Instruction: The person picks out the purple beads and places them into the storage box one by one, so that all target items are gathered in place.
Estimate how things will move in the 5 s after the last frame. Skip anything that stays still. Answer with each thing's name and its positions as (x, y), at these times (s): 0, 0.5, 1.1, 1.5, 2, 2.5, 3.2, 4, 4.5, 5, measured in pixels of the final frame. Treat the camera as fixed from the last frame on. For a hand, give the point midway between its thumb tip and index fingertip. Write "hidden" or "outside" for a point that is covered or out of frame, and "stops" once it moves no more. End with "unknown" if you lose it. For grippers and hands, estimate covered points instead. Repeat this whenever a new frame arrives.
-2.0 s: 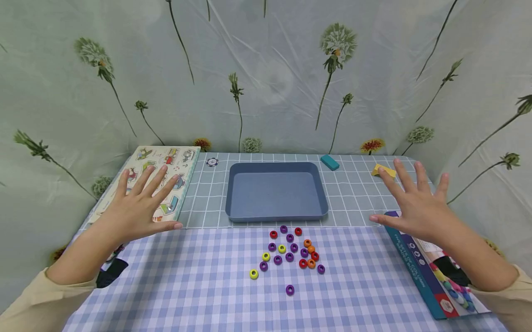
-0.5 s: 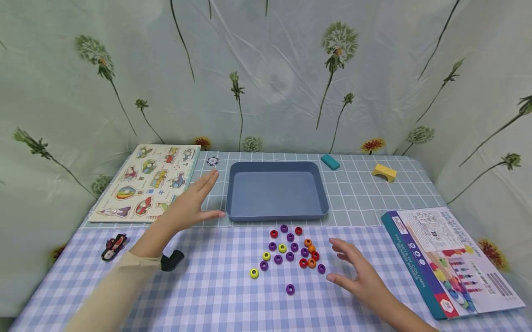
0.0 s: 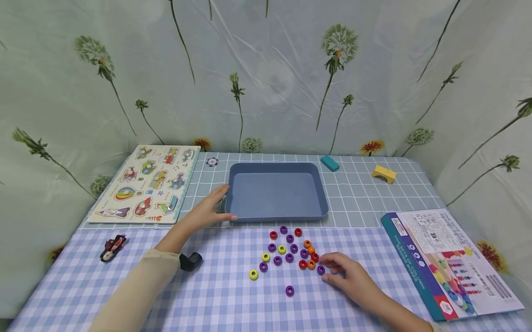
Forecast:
purple bead: (321, 270) (322, 264) (293, 184) (278, 187) (278, 191) stops
purple bead: (283, 230) (283, 230) (283, 230) (283, 230) (283, 230) (283, 230) (283, 230) (282, 236) (287, 197) (287, 195)
right hand: (318, 271) (318, 264) (290, 185) (275, 187) (274, 190) (280, 202) (279, 231) (277, 238) (283, 200) (283, 195)

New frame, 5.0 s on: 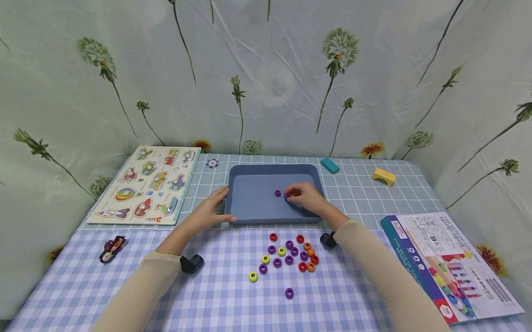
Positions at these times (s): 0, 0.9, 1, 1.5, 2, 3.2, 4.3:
purple bead: (289, 244) (289, 244) (289, 244) (288, 245) (289, 222) (292, 204) (292, 204)
right hand: (284, 197) (281, 231) (282, 236) (283, 248) (286, 224) (288, 202) (292, 248)

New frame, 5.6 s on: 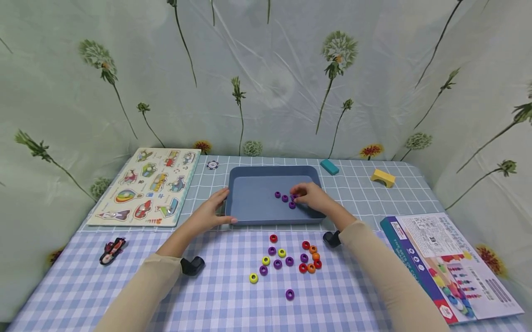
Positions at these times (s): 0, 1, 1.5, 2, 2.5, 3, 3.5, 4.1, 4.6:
purple bead: (304, 258) (304, 258) (304, 258) (300, 216) (296, 203) stops
purple bead: (289, 262) (289, 262) (289, 262) (289, 262) (289, 262) (289, 262) (289, 262) (289, 262) (289, 231)
right hand: (291, 197) (299, 256) (299, 261) (297, 218) (292, 205) (289, 204) (285, 241) (286, 264) (287, 235)

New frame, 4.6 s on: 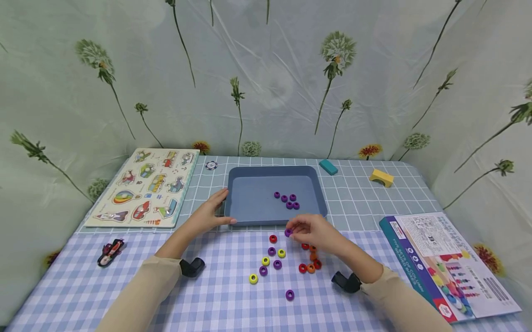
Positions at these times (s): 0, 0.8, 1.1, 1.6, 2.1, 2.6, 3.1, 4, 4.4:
purple bead: (288, 231) (294, 199) stops
purple bead: (290, 295) (290, 295) (290, 295) (290, 295) (290, 295) (290, 288) (294, 218) (295, 213) (295, 213)
right hand: (286, 235) (289, 200) (289, 199) (293, 234) (288, 289) (285, 291) (290, 222) (290, 210) (283, 223)

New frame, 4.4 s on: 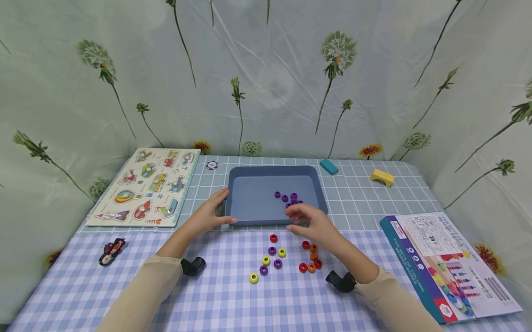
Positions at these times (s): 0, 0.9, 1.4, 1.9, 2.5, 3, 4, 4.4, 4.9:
purple bead: (278, 264) (277, 265) (287, 220) (296, 205) stops
purple bead: (272, 251) (272, 251) (272, 251) (272, 251) (272, 251) (272, 251) (272, 235) (284, 200) (285, 203)
right hand: (284, 222) (273, 269) (282, 225) (292, 206) (289, 205) (275, 232) (268, 238) (280, 203) (280, 204)

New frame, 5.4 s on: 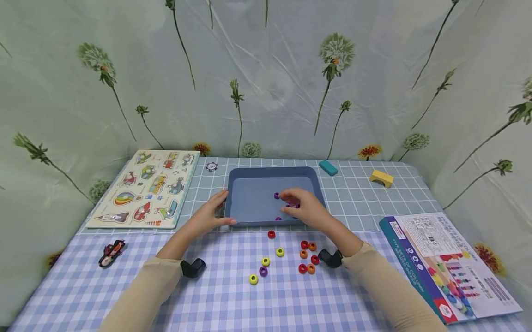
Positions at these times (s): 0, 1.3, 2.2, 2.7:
purple bead: (263, 271) (262, 272) (274, 214) (279, 202)
right hand: (277, 206) (258, 278) (270, 218) (275, 204)

